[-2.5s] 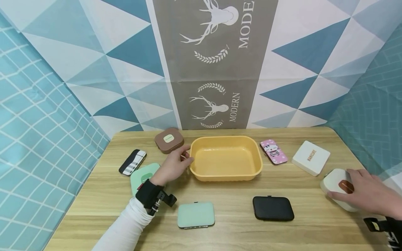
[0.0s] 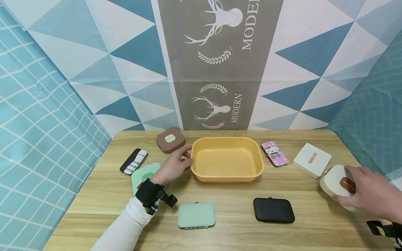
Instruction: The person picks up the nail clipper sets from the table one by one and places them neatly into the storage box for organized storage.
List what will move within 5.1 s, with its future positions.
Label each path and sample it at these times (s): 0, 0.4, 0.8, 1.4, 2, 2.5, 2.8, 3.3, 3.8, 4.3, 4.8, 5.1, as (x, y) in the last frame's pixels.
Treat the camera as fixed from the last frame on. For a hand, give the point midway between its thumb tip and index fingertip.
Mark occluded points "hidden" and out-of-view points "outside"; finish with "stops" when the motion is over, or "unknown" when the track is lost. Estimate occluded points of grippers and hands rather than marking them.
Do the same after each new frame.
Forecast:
cream rounded case with brown label: (344, 187) (338, 179) (330, 173) (320, 164) (307, 157) (293, 152) (285, 150) (274, 148) (262, 147) (252, 148) (244, 151) (241, 154)
right hand: (339, 185) (332, 180) (323, 177) (313, 165) (301, 158) (289, 158) (280, 152) (268, 148) (256, 147) (247, 149) (238, 152) (235, 155)

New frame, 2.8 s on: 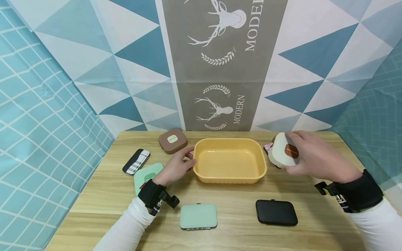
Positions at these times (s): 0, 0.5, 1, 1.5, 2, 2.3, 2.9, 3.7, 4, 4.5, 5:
cream rounded case with brown label: (288, 151) (277, 149) (265, 149) (255, 149) (247, 152) (244, 155) (243, 158) (242, 161) stops
right hand: (283, 154) (271, 150) (259, 148) (250, 150) (241, 154) (238, 156) (236, 159) (235, 162) stops

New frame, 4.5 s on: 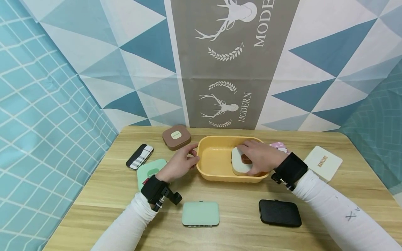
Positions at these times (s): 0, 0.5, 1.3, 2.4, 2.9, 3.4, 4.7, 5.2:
right hand: (238, 162) (239, 163) (243, 156) (265, 147) (279, 147) (293, 148) (312, 160) (313, 161)

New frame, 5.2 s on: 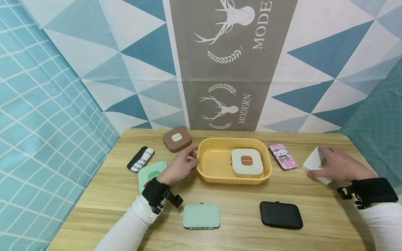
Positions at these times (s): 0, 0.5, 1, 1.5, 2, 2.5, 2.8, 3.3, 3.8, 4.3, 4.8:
white square manicure box: (321, 165) (320, 165) (321, 165) (320, 165) (320, 164) (318, 160) (315, 158) (311, 153) (304, 148) (295, 145) (282, 142)
right hand: (314, 162) (313, 163) (313, 162) (313, 162) (314, 160) (312, 157) (310, 155) (304, 150) (298, 146) (288, 143) (277, 140)

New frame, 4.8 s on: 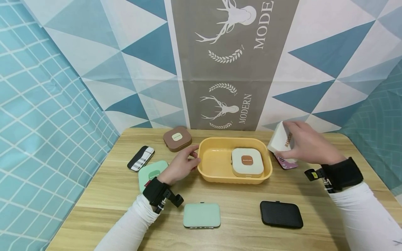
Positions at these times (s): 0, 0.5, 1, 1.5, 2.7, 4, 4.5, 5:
white square manicure box: (285, 142) (273, 139) (259, 139) (249, 140) (229, 146) (218, 155) (216, 157) (215, 159)
right hand: (277, 140) (266, 137) (253, 137) (242, 139) (220, 147) (207, 157) (207, 160) (205, 161)

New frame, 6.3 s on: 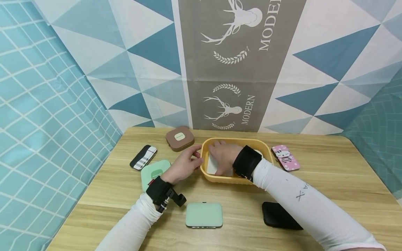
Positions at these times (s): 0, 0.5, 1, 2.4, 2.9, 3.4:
right hand: (208, 162) (211, 163) (211, 164) (214, 168) (218, 163) (233, 146)

